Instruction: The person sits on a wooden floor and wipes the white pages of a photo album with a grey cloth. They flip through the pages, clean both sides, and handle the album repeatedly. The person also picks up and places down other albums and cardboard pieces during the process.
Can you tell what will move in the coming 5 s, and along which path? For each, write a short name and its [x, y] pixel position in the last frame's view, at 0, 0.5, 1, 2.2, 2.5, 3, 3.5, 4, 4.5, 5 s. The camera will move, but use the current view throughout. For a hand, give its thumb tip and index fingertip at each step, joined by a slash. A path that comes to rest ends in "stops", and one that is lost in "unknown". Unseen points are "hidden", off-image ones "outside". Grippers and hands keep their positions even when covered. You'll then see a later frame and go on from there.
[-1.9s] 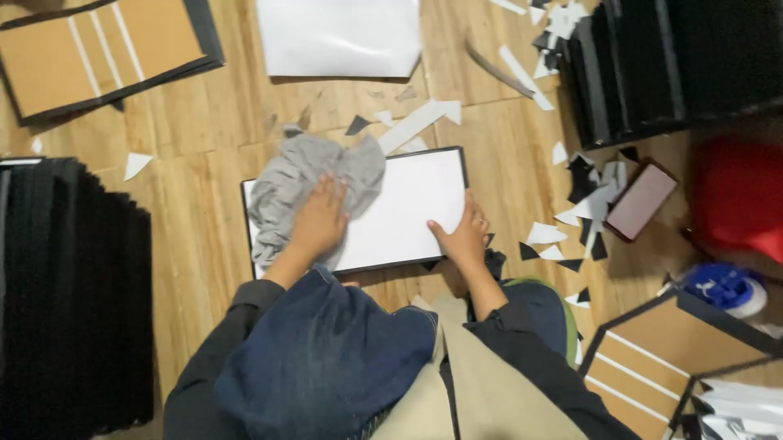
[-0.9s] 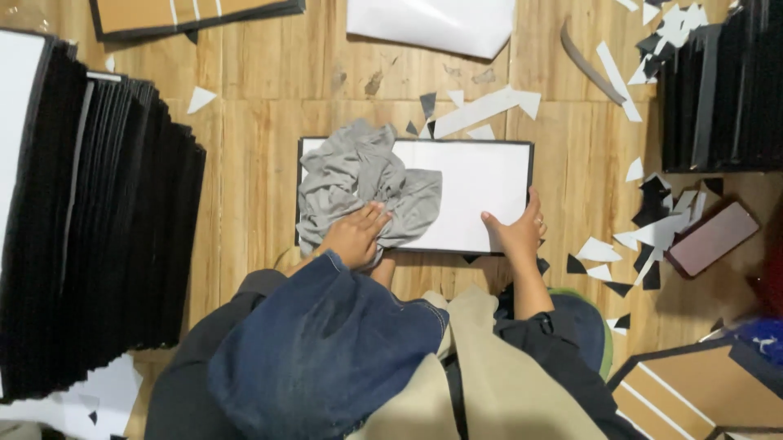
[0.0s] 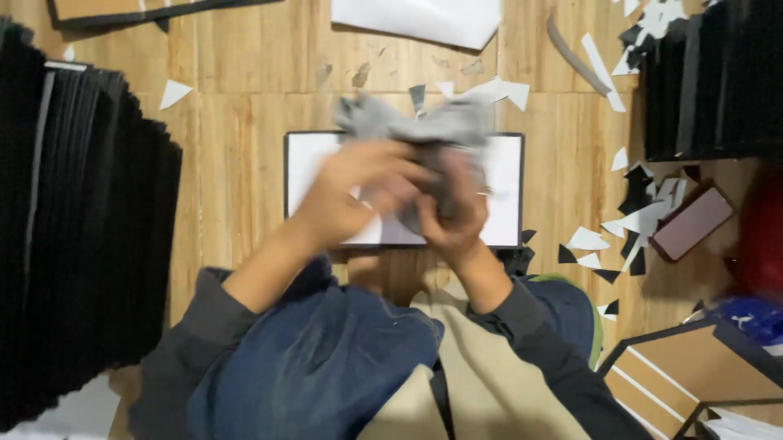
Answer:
grey cloth: [422, 147] [479, 164] [518, 180] [487, 198] [382, 206] [331, 170] [374, 154] [514, 180] [469, 198] [455, 220]
left hand: [410, 197]/[421, 180] [345, 205]/[335, 174] [321, 210]/[302, 182] [300, 196]/[291, 211] [286, 195]/[297, 205] [277, 203]/[286, 208] [283, 204]/[291, 213] [281, 201]/[289, 209] [378, 213]/[373, 178] [375, 215]/[374, 182]
right hand: [426, 197]/[454, 162] [438, 157]/[436, 141] [502, 162]/[508, 141] [446, 193]/[450, 175] [347, 228]/[349, 221] [291, 187]/[295, 181] [334, 148]/[335, 137] [491, 165]/[495, 151] [431, 215]/[421, 203] [413, 247]/[408, 236]

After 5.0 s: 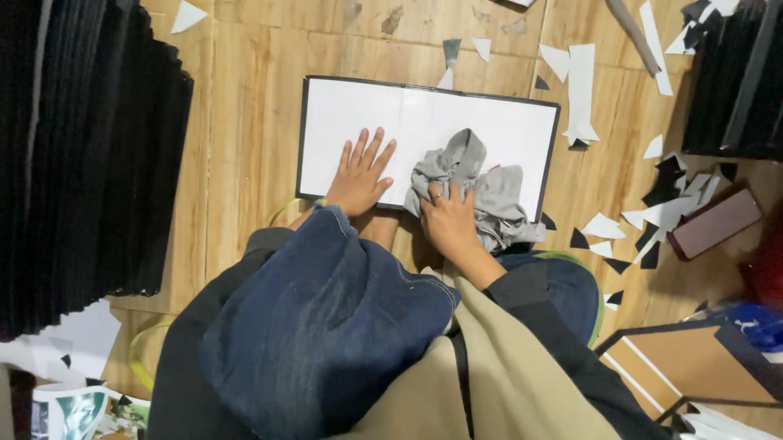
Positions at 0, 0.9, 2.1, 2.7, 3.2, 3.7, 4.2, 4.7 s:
grey cloth: [475, 193] [466, 136] [436, 187] [433, 179] [461, 171] [515, 182] [619, 189] [594, 187]
left hand: [393, 178]/[396, 143] [391, 194]/[389, 151] [380, 196]/[369, 143] [383, 193]/[368, 144] [381, 191]/[367, 145] [357, 170]/[343, 138] [323, 144]/[300, 137] [326, 134]/[297, 121]
right hand: [428, 215]/[424, 204] [434, 116]/[434, 95] [395, 203]/[394, 192] [401, 172]/[414, 147] [453, 145]/[458, 131] [531, 158]/[536, 130] [611, 178]/[661, 154] [634, 165]/[658, 151]

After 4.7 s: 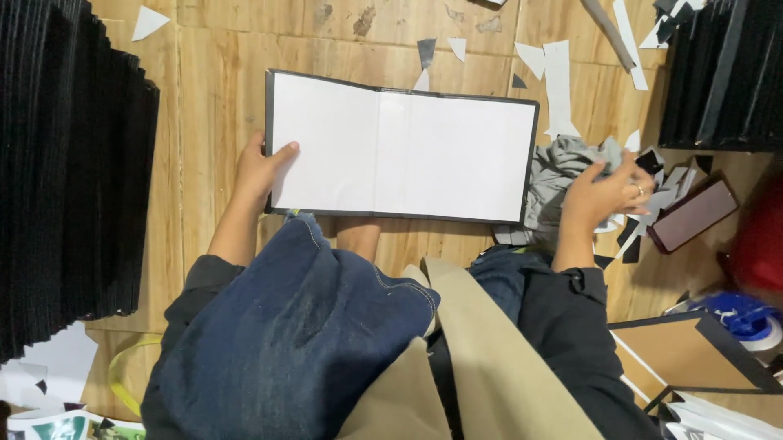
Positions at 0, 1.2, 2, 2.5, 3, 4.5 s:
grey cloth: [569, 186] [569, 186] [569, 186] [569, 186] [569, 186] [553, 155]
white-lined album cover with black border: [401, 152] [83, 75] [414, 120] [334, 197] hidden [286, 145]
white-lined album cover with black border: hidden [484, 143] [459, 117] [446, 104] [409, 152] [416, 149]
left hand: [295, 144]/[266, 130] outside [298, 106]/[276, 90] [257, 127]/[268, 137] [291, 136]/[278, 137] [380, 199]/[378, 150]
right hand: [607, 162]/[630, 148] [641, 192]/[655, 199] unknown

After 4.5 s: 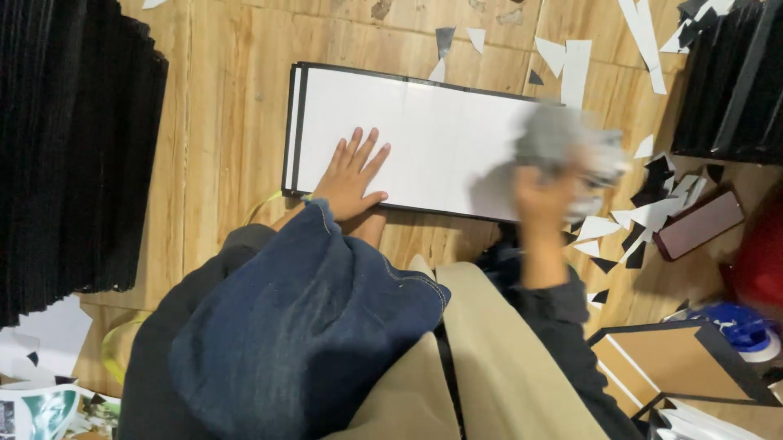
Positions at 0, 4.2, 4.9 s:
grey cloth: [565, 159] [635, 190] [635, 190]
white-lined album cover with black border: [426, 144] [432, 137] [496, 108]
left hand: [386, 193]/[388, 143] [359, 160]/[363, 125] [332, 111]/[373, 112]

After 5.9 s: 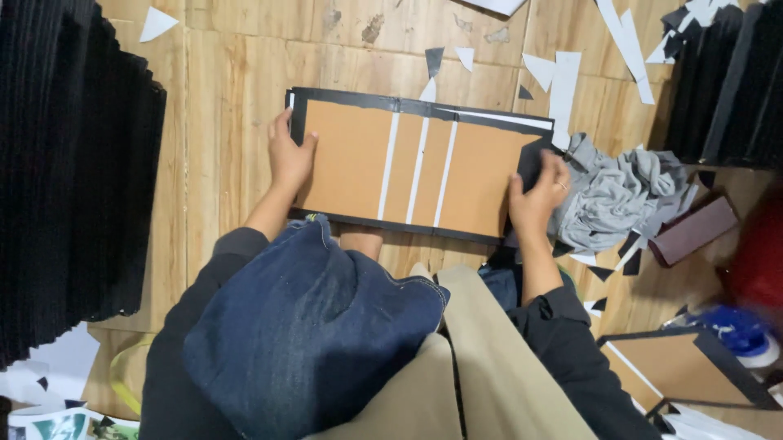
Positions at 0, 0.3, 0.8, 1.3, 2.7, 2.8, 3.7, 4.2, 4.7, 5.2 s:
brown cardboard cover with white stripes: [416, 166] [412, 167] [410, 178] [412, 185] [400, 230] stops
glossy white sheet: [495, 5] [495, 5] [495, 5] [495, 5] outside outside [517, 102] [411, 166] stops
left hand: [311, 132]/[285, 110] [308, 133]/[281, 110] [350, 160]/[339, 115] [375, 223]/[406, 185] [401, 106]/[418, 93] [386, 91]/[406, 74] [213, 80]/[209, 83] [281, 133]/[292, 114] [280, 140]/[288, 108] [282, 143]/[294, 110]
right hand: [515, 178]/[542, 156] [521, 164]/[548, 145] [549, 129]/[560, 117] [525, 102]/[534, 123] outside [418, 17]/[406, 13] unknown

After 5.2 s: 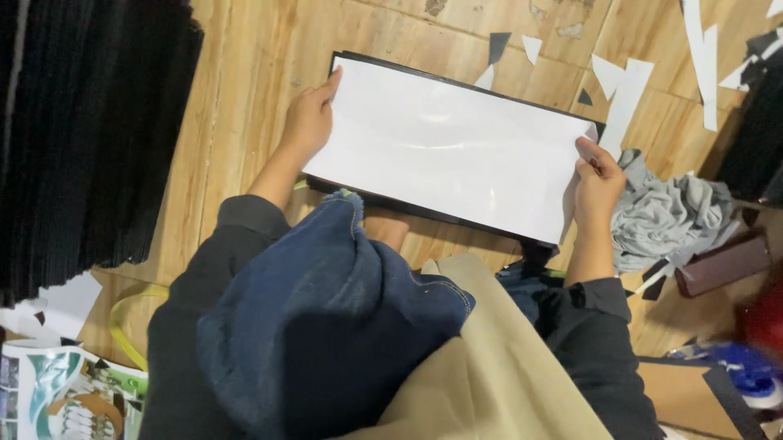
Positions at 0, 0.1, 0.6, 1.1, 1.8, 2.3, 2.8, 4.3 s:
grey cloth: [670, 218] [670, 218] [670, 218] [670, 218] [670, 218] [670, 218] [670, 218] [551, 198]
brown cardboard cover with white stripes: [422, 211] [422, 211] [422, 211] [422, 211] [422, 211] [422, 211] [422, 211] [445, 155]
left hand: [320, 103]/[339, 69] [321, 105]/[339, 72] [324, 105]/[340, 72] [326, 103]/[341, 72] [415, 114]/[435, 77] [435, 139]/[449, 105] [331, 130]/[323, 102] [428, 184]/[435, 137]
right hand: [579, 162]/[582, 142] [578, 165]/[582, 143] [584, 167]/[583, 141] [589, 169]/[587, 139] [519, 132]/[559, 117] [508, 150]/[526, 119] [581, 187]/[625, 172] [468, 198]/[470, 175]

